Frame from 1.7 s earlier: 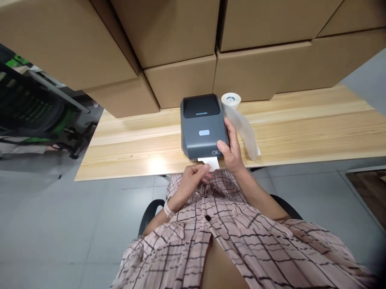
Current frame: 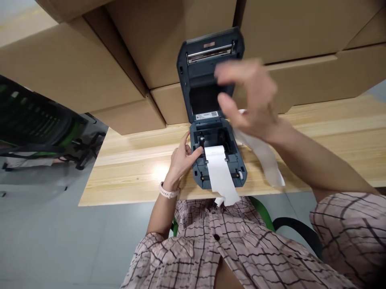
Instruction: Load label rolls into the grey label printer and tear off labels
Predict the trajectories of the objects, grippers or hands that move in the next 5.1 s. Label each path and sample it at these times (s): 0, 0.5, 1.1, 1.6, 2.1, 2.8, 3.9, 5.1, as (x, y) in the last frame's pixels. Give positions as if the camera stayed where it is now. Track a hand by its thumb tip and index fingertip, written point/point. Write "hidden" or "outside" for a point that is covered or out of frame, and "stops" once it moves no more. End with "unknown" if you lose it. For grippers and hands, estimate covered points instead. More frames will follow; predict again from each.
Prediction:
grey label printer: (211, 128) (211, 124) stops
large white label roll: (245, 121) (245, 121) (245, 121) (245, 121) (284, 86) (211, 140) stops
small white paper roll: (214, 152) (214, 152) (272, 132) (259, 136) stops
left hand: (202, 147)/(190, 131) (198, 151)/(191, 131) (195, 151)/(190, 131) (195, 151)/(193, 130) (196, 151)/(193, 130) (196, 151)/(193, 130) (197, 150)/(191, 133) (220, 197)/(227, 186)
right hand: (215, 102)/(213, 83) (211, 153)/(201, 151) (272, 138)/(266, 122) (252, 128)/(242, 111) (273, 81)/(236, 100) (208, 153)/(204, 138) (217, 180)/(209, 170) (256, 21)/(239, 23)

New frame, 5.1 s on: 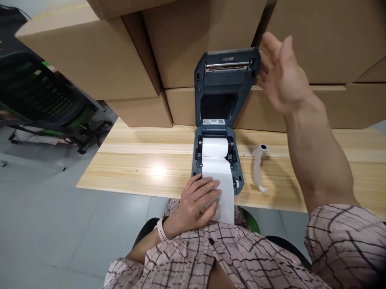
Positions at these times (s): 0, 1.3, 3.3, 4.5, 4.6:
grey label printer: (217, 128) (219, 155) (218, 156) (217, 130) (217, 127)
left hand: (214, 202)/(222, 192) (192, 183)/(192, 176) (187, 183)/(190, 161) (201, 153)/(195, 135) (199, 154)/(196, 137)
right hand: (274, 44)/(258, 43) (240, 172)/(235, 156) unknown

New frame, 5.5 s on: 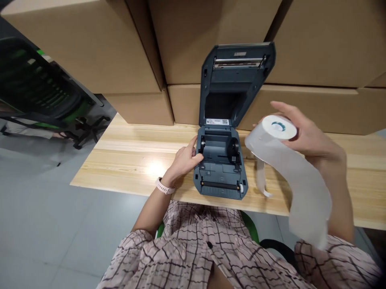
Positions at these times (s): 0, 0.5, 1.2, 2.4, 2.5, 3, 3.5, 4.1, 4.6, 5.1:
large white label roll: (273, 136) (248, 139) stops
small white paper roll: hidden hidden (273, 153) (215, 157) (215, 158) (216, 158) stops
left hand: (200, 156)/(200, 137) (200, 156)/(200, 137) (199, 155)/(200, 136) (201, 154)/(198, 137) (202, 153)/(199, 136) (202, 154)/(200, 137) (204, 153)/(201, 138) (204, 153)/(201, 135) (205, 152)/(202, 136) (206, 149)/(202, 136)
right hand: (263, 145)/(267, 104) (243, 144)/(245, 117) (274, 156)/(263, 151) (216, 162)/(205, 152) (217, 162)/(203, 152) (226, 183)/(209, 175) (217, 186)/(205, 176) (216, 188)/(206, 176) (211, 188)/(204, 177) (215, 191)/(206, 182)

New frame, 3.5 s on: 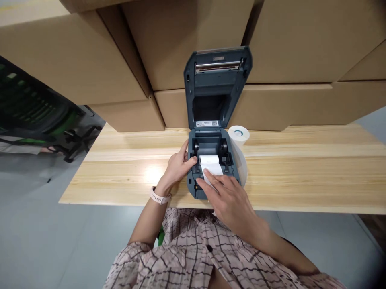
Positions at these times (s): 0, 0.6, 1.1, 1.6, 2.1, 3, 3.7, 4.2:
grey label printer: (210, 132) (209, 131) (209, 130) (210, 130) (211, 138) (214, 159) (214, 159) (218, 157)
left hand: (196, 157)/(193, 141) (196, 156)/(192, 138) (198, 155)/(193, 139) (198, 153)/(193, 139) (178, 139)/(180, 132) (198, 200)/(209, 178) (205, 220)/(206, 198) (180, 161)/(184, 150)

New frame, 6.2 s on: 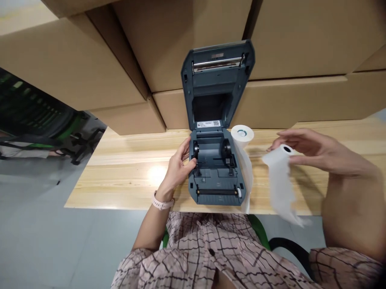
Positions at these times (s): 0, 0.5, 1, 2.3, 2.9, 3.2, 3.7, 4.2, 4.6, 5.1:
grey label printer: (213, 132) (212, 132) (212, 132) (210, 132) (211, 134) (211, 136) (212, 130) (214, 159) (215, 160) (215, 168)
large white label roll: (241, 138) (241, 138) hidden (212, 153) stops
small white paper roll: (283, 153) (263, 152) stops
left hand: (197, 158)/(192, 136) (195, 158)/(191, 134) (196, 159)/(191, 133) (197, 159)/(192, 135) (196, 158)/(195, 139) (218, 206)/(229, 186) (216, 230)/(229, 224) (195, 205)/(205, 182) (200, 200)/(212, 185) (225, 221)/(216, 237)
right hand: (280, 157)/(272, 139) (255, 146)/(247, 121) unknown

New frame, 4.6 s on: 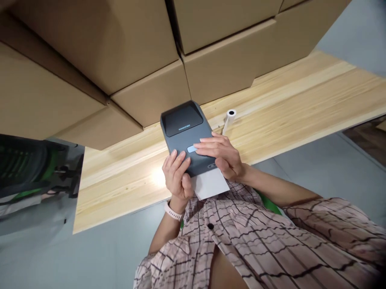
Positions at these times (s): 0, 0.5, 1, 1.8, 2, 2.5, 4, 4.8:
grey label printer: (189, 138) (189, 145) (188, 142) (191, 137) (185, 126) (181, 115) stops
large white label roll: (186, 134) (186, 134) (186, 134) (186, 134) (186, 134) (186, 134) (211, 106) (209, 107)
left hand: (186, 177)/(191, 161) (213, 185)/(213, 202) (177, 188)/(187, 190) (164, 175)/(162, 153) (148, 138)/(147, 127) (178, 144)/(164, 126) (175, 148)/(162, 128) (175, 147)/(163, 126)
right hand: (216, 161)/(195, 154) (216, 163)/(195, 155) (192, 165)/(192, 155) (231, 158)/(212, 126) (205, 115)/(190, 66) (165, 40)/(159, 6) (211, 113)/(198, 87) unknown

